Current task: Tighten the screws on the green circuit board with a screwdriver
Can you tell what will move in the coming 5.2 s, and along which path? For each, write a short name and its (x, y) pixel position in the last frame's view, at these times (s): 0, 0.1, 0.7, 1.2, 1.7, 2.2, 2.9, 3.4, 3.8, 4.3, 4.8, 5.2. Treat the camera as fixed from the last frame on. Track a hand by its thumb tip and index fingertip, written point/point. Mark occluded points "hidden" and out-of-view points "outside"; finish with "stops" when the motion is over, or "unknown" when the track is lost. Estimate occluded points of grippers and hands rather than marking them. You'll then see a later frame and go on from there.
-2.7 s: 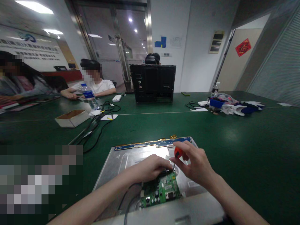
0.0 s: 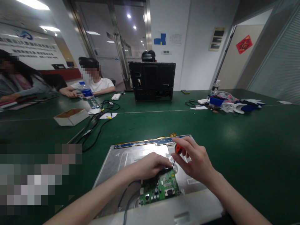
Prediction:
right hand: (175, 153)/(172, 142) (175, 153)/(173, 141) (175, 150)/(177, 145) (177, 148)/(178, 147) (169, 155)/(170, 146) (172, 150)/(168, 143) (163, 155)/(171, 156) (176, 155)/(166, 146) (169, 152)/(169, 142) (171, 141)/(176, 142) (174, 160)/(170, 145) (168, 150)/(176, 152)

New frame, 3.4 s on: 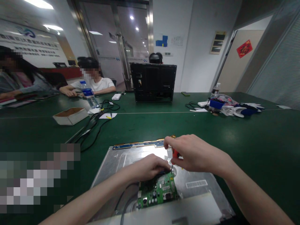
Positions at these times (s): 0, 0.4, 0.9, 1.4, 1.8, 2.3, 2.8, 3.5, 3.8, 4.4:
right hand: (174, 158)/(165, 149) (168, 155)/(168, 144) (171, 144)/(175, 145) (173, 163)/(169, 148) (167, 153)/(175, 155) (180, 160)/(174, 153) (174, 156)/(172, 150) (172, 153)/(174, 153) (168, 156)/(175, 150) (169, 159)/(172, 154)

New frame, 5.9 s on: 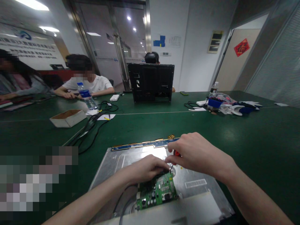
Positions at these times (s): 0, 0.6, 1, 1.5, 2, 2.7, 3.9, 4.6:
right hand: (168, 158)/(175, 157) (166, 160)/(172, 154) (172, 160)/(170, 150) (173, 156)/(169, 149) (167, 158)/(172, 155) (177, 157)/(171, 151) (165, 155)/(172, 150) (172, 154)/(171, 149)

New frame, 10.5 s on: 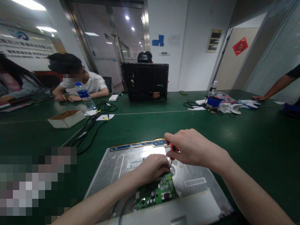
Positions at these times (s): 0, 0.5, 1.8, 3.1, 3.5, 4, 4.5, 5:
orange and black screwdriver: (173, 149) (173, 149) (173, 149) (172, 148) (174, 146) (179, 140) (193, 139) (197, 147)
left hand: (167, 170)/(169, 172) (166, 169)/(169, 172) (166, 169)/(169, 173) (166, 169)/(169, 172) (166, 169)/(169, 172) (145, 155)/(146, 156) (139, 168)/(140, 174) (170, 201)/(176, 205)
right hand: (170, 153)/(170, 146) (167, 154)/(170, 146) (168, 153)/(170, 146) (166, 154)/(170, 146) (167, 151)/(171, 144) (173, 145)/(177, 139) (189, 140)/(192, 138) (193, 143)/(196, 144)

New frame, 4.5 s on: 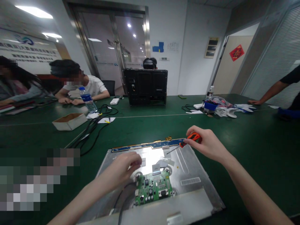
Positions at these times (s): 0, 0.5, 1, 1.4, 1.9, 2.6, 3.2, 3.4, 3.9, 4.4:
orange and black screwdriver: (188, 141) (192, 148) (191, 150) (191, 152) (192, 154) (181, 167) (174, 174) (175, 169) (177, 172) (177, 171)
left hand: (139, 168)/(140, 173) (167, 199)/(173, 203) (167, 194)/(175, 196) (165, 192)/(174, 196) (167, 194)/(175, 199) (166, 192)/(175, 186) (166, 191)/(174, 193) (167, 191)/(174, 189) (175, 214)/(180, 210) outside/(180, 207)
right hand: (184, 141)/(188, 139) (189, 145)/(192, 146) (189, 147)/(191, 149) (188, 150)/(190, 151) (189, 151)/(191, 148) (173, 168)/(179, 167) (168, 179)/(168, 172) (171, 173)/(167, 164) (170, 175)/(169, 164) (172, 172)/(170, 160)

